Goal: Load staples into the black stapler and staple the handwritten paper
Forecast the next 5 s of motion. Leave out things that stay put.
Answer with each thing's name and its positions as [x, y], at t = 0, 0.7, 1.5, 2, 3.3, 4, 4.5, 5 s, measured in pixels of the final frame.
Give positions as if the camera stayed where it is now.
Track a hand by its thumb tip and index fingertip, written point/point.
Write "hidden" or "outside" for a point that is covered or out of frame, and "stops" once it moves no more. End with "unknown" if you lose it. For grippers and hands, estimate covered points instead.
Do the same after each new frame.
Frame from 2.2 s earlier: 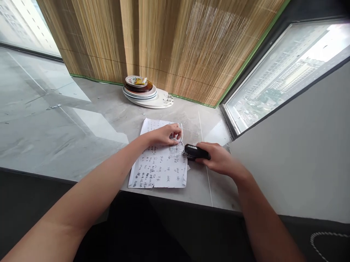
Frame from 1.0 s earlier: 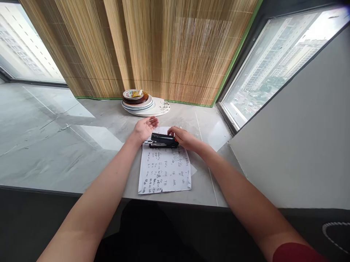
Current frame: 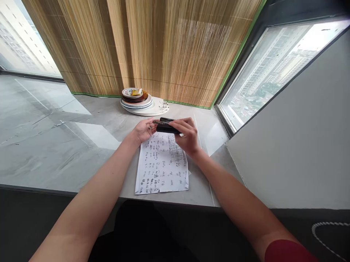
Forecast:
black stapler: [168, 127] [164, 144] [164, 144] [164, 144] [174, 129] [176, 129] [174, 132] [162, 155]
left hand: [153, 118]/[155, 119] [168, 121]/[168, 117] [144, 122]/[144, 119] [147, 116]/[147, 117] [166, 130]/[167, 130] [164, 131]/[166, 128] [169, 131]/[165, 125] [147, 110]/[147, 117]
right hand: [172, 130]/[167, 125] [165, 131]/[162, 125] [188, 126]/[188, 123] [175, 130]/[170, 127] [173, 133]/[173, 129] [175, 131]/[175, 127] [173, 135]/[173, 129] [165, 162]/[160, 155]

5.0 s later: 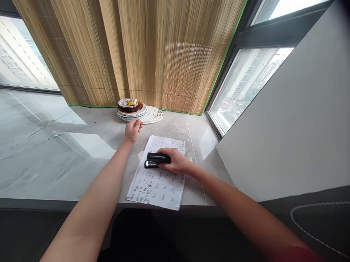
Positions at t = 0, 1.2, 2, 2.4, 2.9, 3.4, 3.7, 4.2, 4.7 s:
black stapler: [157, 160] [138, 158] [160, 161] [174, 140] [190, 158] [192, 156] [191, 158] [188, 158] [190, 154]
handwritten paper: [159, 173] [159, 173] [159, 173] [159, 167] [158, 166] [159, 166] [160, 166] stops
left hand: [143, 119]/[143, 125] [108, 113]/[111, 127] [158, 140]/[156, 141] [156, 138]/[158, 138] [172, 155]/[176, 152] [174, 160]/[179, 158] [176, 165]/[181, 151] stops
right hand: [161, 166]/[155, 159] [137, 141]/[136, 130] [167, 157]/[162, 150] [177, 145]/[179, 142] [197, 159]/[195, 157] [175, 144]/[179, 153] [173, 141]/[175, 149] [173, 144]/[173, 148] [170, 142]/[173, 143]

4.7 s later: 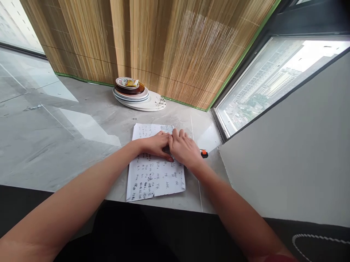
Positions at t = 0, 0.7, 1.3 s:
black stapler: [190, 153] [191, 142] [161, 133]
left hand: [173, 161]/[177, 148] [172, 155]/[177, 143] [150, 109]/[154, 119]
right hand: [170, 136]/[173, 138] [192, 146]/[195, 143] [165, 129]/[162, 126]

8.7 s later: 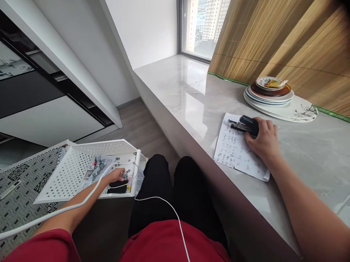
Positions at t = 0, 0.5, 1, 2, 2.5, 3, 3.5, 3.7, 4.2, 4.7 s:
left hand: [124, 180]/[122, 175] [123, 175]/[123, 171] [124, 175]/[122, 173] [122, 177]/[122, 171] [122, 172]/[122, 170] [123, 172]/[123, 170] [122, 169]/[122, 169] [123, 171]/[122, 169] [122, 162]/[121, 162] [121, 171]/[118, 169]

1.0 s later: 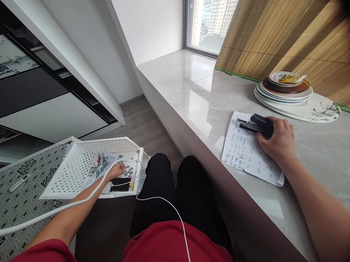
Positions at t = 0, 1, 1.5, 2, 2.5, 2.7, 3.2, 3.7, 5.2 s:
left hand: [127, 173]/[125, 170] [125, 174]/[125, 169] [125, 169]/[125, 167] [126, 170]/[126, 167] [125, 167]/[125, 166] [126, 169]/[125, 167] [125, 159]/[124, 160] [124, 169]/[121, 166] [132, 172]/[130, 170]

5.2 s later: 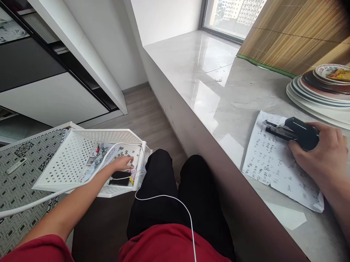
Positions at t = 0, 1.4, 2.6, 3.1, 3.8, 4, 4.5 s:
black stapler: [295, 132] [289, 131] [289, 128] [317, 122] [288, 140] [295, 139] [300, 143]
strip of staples: hidden [208, 157] [244, 109] [242, 107] [244, 107] [250, 103] [273, 131]
left hand: [133, 165]/[131, 163] [205, 153]/[203, 159] [241, 108]/[241, 109] [239, 106]/[240, 107] [241, 106]/[243, 107] [248, 104]/[250, 106] [266, 130]/[271, 129]
right hand: [290, 142]/[302, 124] [291, 138]/[300, 123] [296, 133]/[298, 122] [321, 131]/[331, 119] [293, 145]/[296, 135] [298, 145]/[304, 135] [298, 146]/[305, 135]

